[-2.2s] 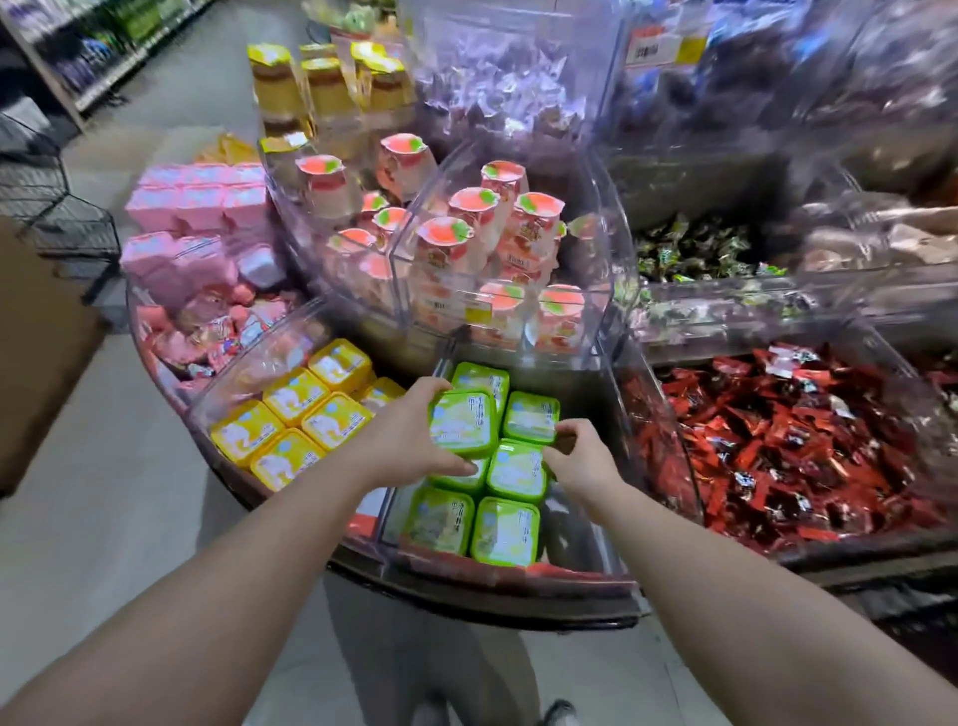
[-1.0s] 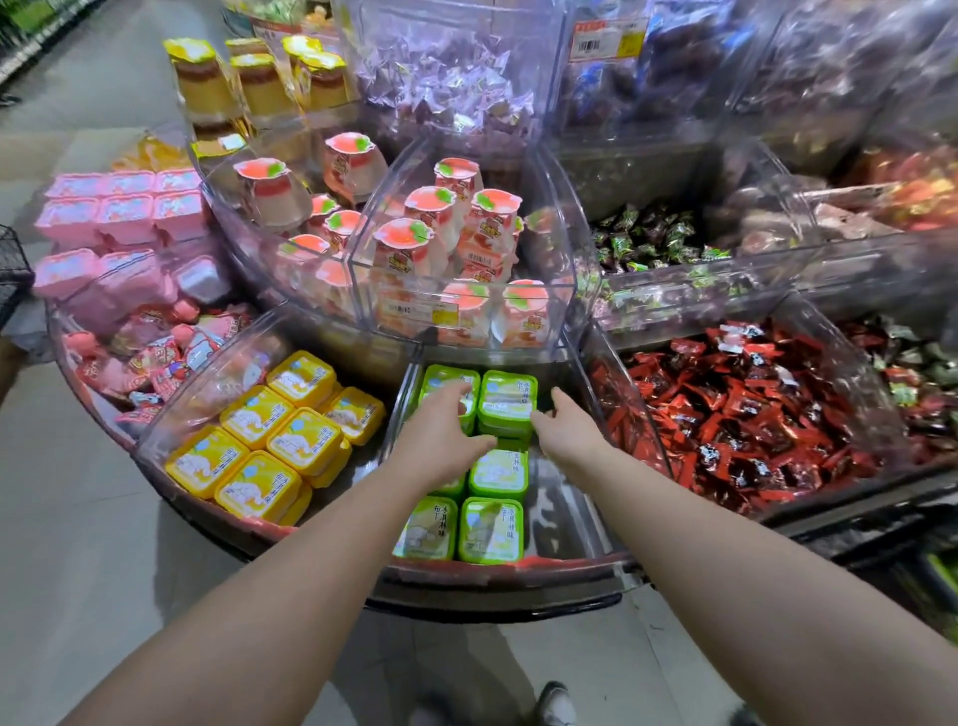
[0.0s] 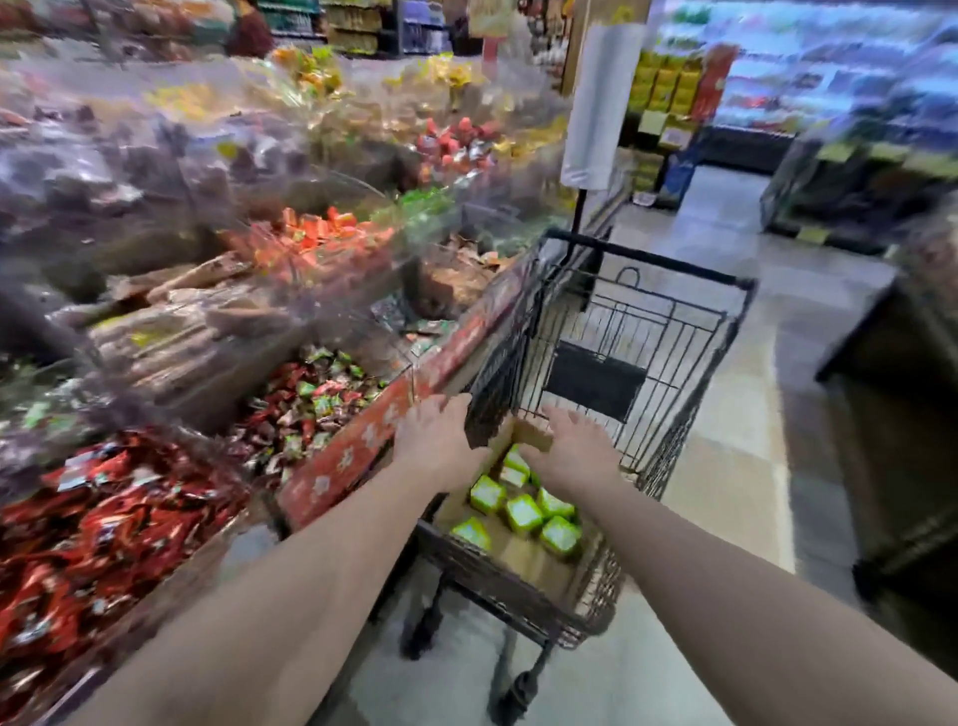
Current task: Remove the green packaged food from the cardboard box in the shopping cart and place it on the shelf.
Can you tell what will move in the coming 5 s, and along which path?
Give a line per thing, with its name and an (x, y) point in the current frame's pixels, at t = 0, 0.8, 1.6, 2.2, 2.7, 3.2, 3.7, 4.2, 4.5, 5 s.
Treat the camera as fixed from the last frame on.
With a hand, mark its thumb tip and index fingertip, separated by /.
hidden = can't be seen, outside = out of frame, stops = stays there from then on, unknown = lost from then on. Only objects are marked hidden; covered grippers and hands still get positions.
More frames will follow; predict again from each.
green lidded tub: (524, 512) (524, 512) (529, 512) (512, 464) (410, 475) outside outside outside outside outside
green lidded tub: (560, 534) (560, 534) (553, 538) (547, 483) (468, 466) outside outside outside stops
left hand: (490, 448)/(462, 393) (519, 490)/(496, 455) (535, 530)/(513, 496) (517, 485)/(501, 455) (427, 507)/(384, 463) outside outside outside outside outside
right hand: (518, 442)/(543, 406) (557, 509)/(576, 492) (554, 550)/(564, 533) (542, 502)/(556, 475) (474, 501)/(469, 443) outside outside outside outside outside

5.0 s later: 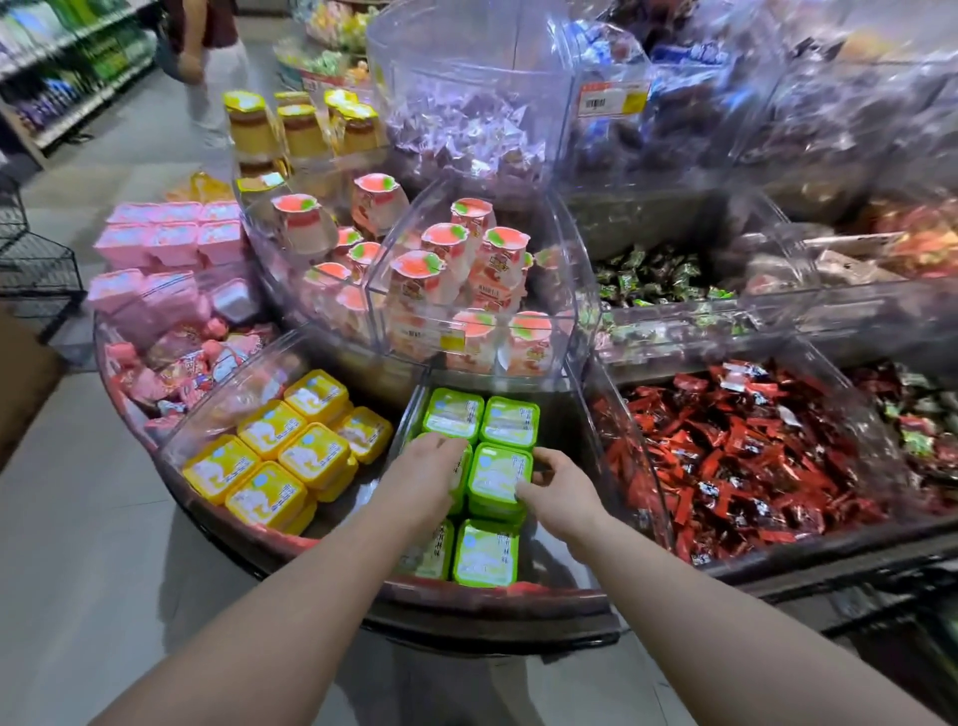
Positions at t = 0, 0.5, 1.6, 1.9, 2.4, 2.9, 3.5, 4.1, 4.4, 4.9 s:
green lidded tub: (938, 682) (938, 682) (938, 682) (938, 682) (923, 685) outside outside (905, 636) (490, 536) (355, 488)
green lidded tub: outside outside outside outside outside outside outside outside (572, 519) (464, 506)
left hand: (443, 493)/(462, 438) (787, 445)/(752, 386) outside outside (931, 705)/(899, 653) outside outside (902, 700)/(842, 550) (494, 583)/(474, 471) (365, 527)/(357, 442)
right hand: (517, 484)/(530, 449) (812, 457)/(844, 411) outside outside outside outside outside outside (551, 567)/(563, 460) (444, 536)/(480, 464)

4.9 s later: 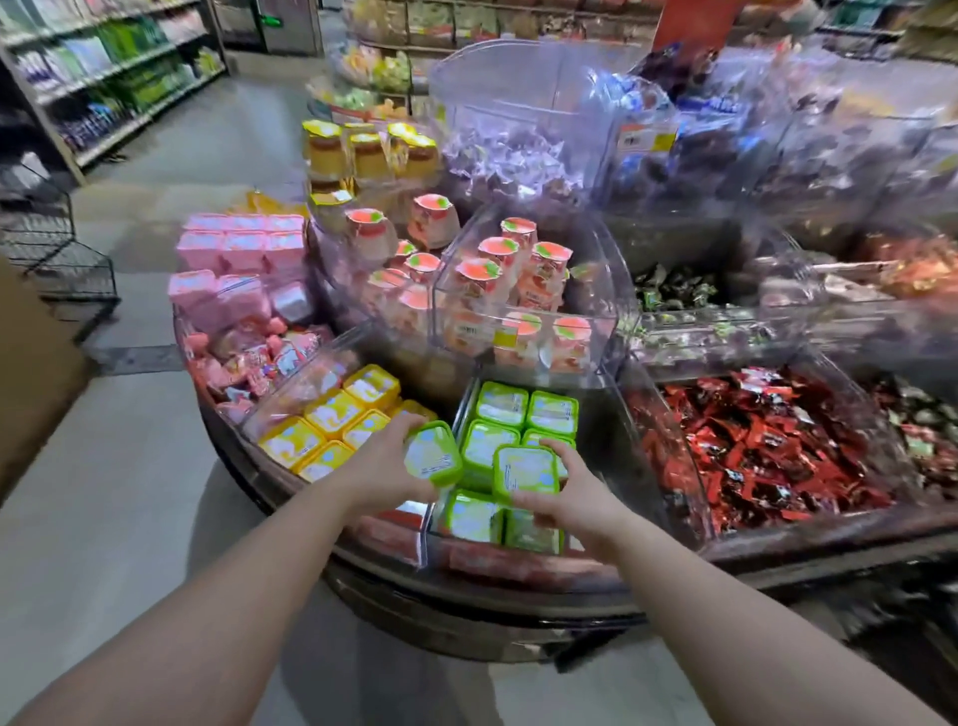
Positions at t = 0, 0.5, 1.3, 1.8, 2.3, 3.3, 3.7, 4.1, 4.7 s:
green lidded tub: (431, 454) (438, 450) (430, 448) (464, 448) (549, 506) (537, 514) stops
green lidded tub: (525, 473) (498, 506) (480, 503) stops
left hand: (437, 490)/(426, 419) (447, 486)/(434, 416) (438, 485)/(425, 413) (467, 485)/(457, 410) (509, 537)/(517, 463) (908, 536)/(859, 479) outside outside outside
right hand: (506, 500)/(532, 443) (505, 524)/(527, 509) (504, 495)/(504, 485) (518, 453)/(519, 464) (565, 506)/(569, 491) (938, 545)/(929, 529) outside outside outside

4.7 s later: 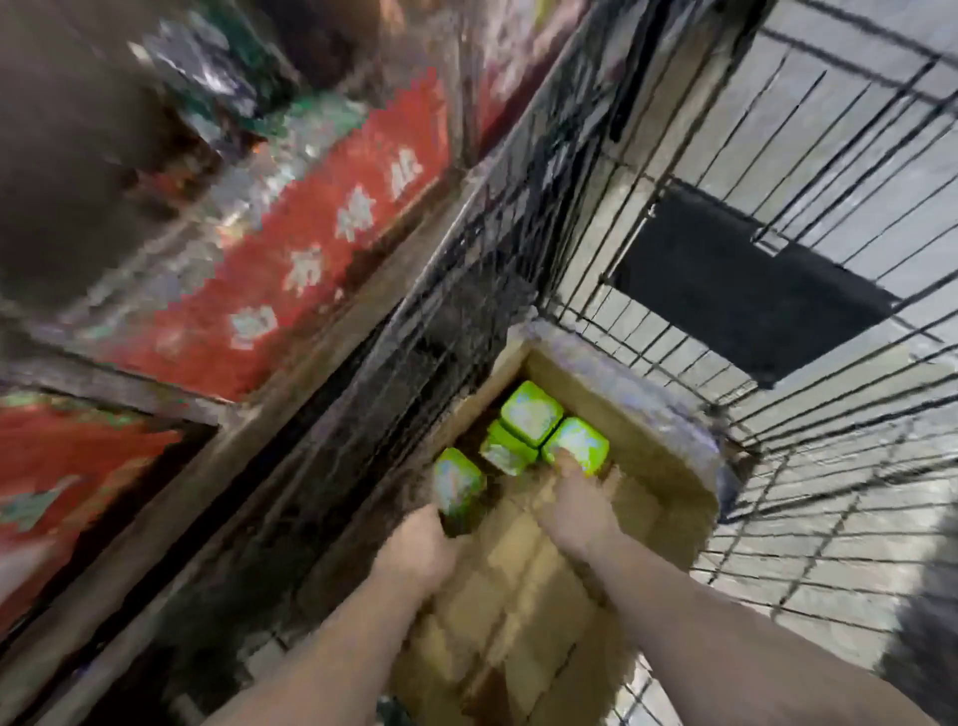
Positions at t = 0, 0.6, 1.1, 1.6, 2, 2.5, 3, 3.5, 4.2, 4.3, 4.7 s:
green lidded tub: (457, 482) (446, 549) (436, 553) outside hidden hidden hidden hidden hidden hidden hidden
green lidded tub: (507, 449) (474, 484) (491, 489) outside hidden hidden hidden hidden hidden hidden hidden
left hand: (475, 527)/(435, 481) (467, 565)/(404, 523) (462, 580)/(402, 529) outside unknown
right hand: (536, 505)/(557, 448) (479, 520)/(520, 460) (480, 542)/(506, 487) outside unknown

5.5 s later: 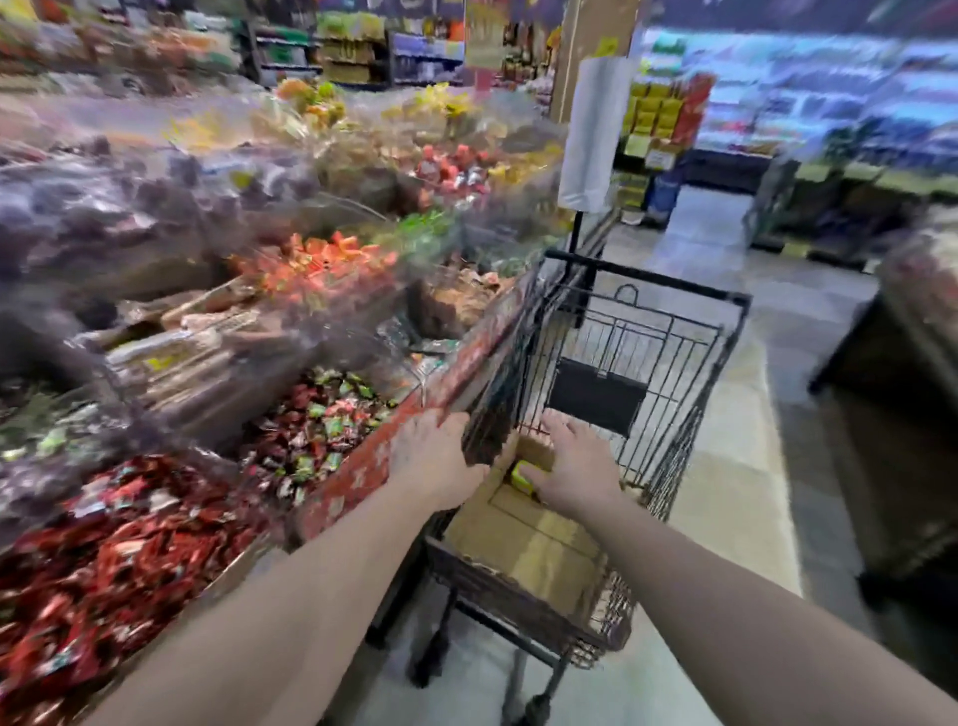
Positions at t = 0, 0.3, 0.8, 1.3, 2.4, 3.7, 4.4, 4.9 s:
green lidded tub: hidden (526, 477) (526, 477) (530, 476) (533, 431) outside outside outside
green lidded tub: hidden (554, 490) (554, 490) (555, 488) (565, 434) outside outside outside
left hand: (489, 459)/(462, 408) (534, 448)/(517, 403) (541, 454)/(527, 430) (547, 487)/(525, 456) (543, 446)/(524, 414) outside outside outside
right hand: (515, 459)/(542, 412) (573, 458)/(596, 421) (569, 464)/(585, 443) (553, 500)/(566, 485) (564, 457)/(571, 423) outside outside outside

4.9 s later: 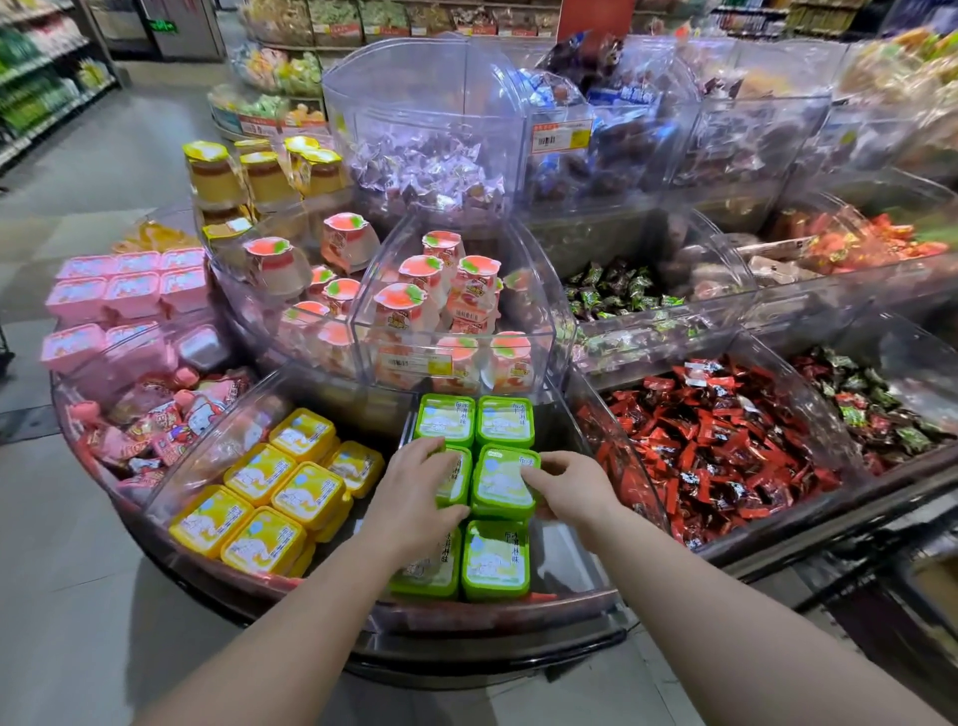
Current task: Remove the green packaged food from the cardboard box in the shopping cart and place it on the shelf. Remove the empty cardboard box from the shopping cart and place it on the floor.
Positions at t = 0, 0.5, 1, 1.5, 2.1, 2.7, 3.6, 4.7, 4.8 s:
left hand: (472, 502)/(456, 442) (476, 499)/(445, 407) (464, 503)/(438, 420) (432, 547)/(371, 441) outside/(786, 615) outside outside outside outside
right hand: (522, 470)/(522, 467) (519, 468)/(511, 447) (512, 476)/(518, 447) (509, 588)/(526, 561) outside outside outside outside outside

